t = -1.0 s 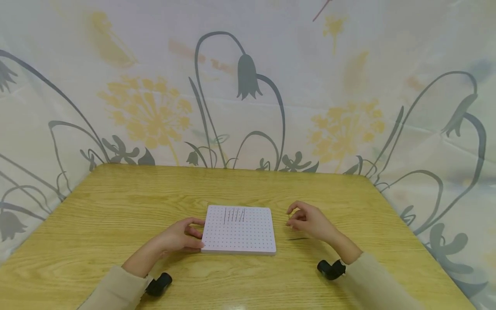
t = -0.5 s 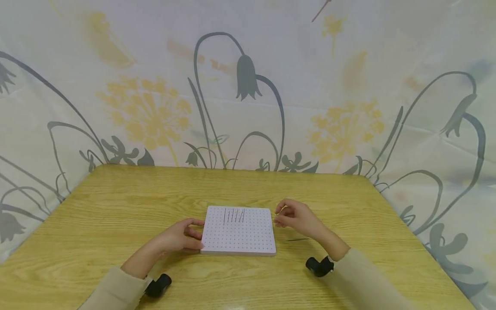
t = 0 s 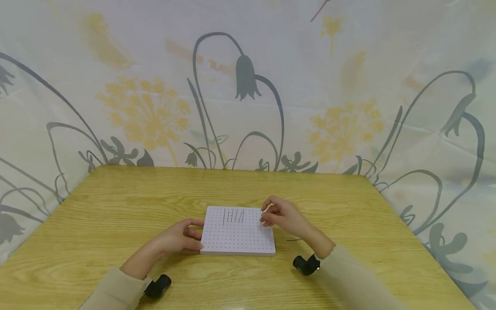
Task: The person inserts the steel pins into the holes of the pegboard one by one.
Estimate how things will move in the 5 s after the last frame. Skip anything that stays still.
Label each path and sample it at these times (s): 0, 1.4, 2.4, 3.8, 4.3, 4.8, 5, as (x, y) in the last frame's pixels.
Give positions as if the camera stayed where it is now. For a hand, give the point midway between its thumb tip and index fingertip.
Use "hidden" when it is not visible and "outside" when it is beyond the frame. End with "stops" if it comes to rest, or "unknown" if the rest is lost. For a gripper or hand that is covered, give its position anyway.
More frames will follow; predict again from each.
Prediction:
thin steel pin: (265, 211) (229, 217) stops
right hand: (264, 213) (234, 214) (233, 213) (257, 220) (270, 223) (283, 231) (289, 236)

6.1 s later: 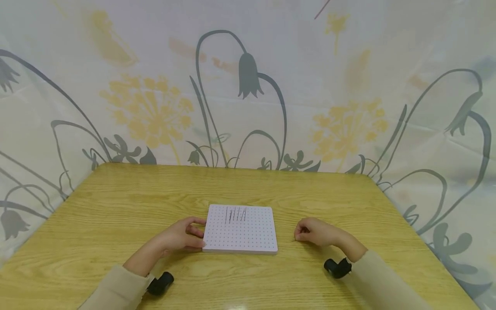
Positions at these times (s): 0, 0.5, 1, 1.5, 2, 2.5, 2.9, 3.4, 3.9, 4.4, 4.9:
thin steel pin: (298, 238) (293, 219) (283, 216) (273, 215) (262, 214) (250, 213) (241, 212) (236, 213) (234, 217) stops
right hand: (297, 236) (291, 224) (280, 222) (271, 222) (261, 219) (251, 217) (243, 213) (238, 211) (237, 215) (247, 216) (261, 220)

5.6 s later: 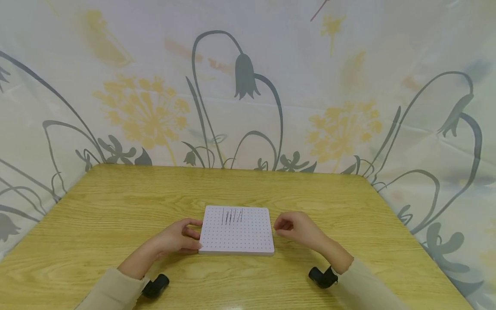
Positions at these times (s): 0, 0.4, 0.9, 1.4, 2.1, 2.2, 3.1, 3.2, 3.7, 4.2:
thin steel pin: hidden hidden (296, 239) (297, 238) (281, 218) (278, 216) (250, 212) (247, 212) (238, 213) (241, 214)
right hand: (277, 231) (287, 236) (295, 240) (296, 238) (279, 221) (276, 220) (249, 215) (246, 215) (239, 214) (241, 217)

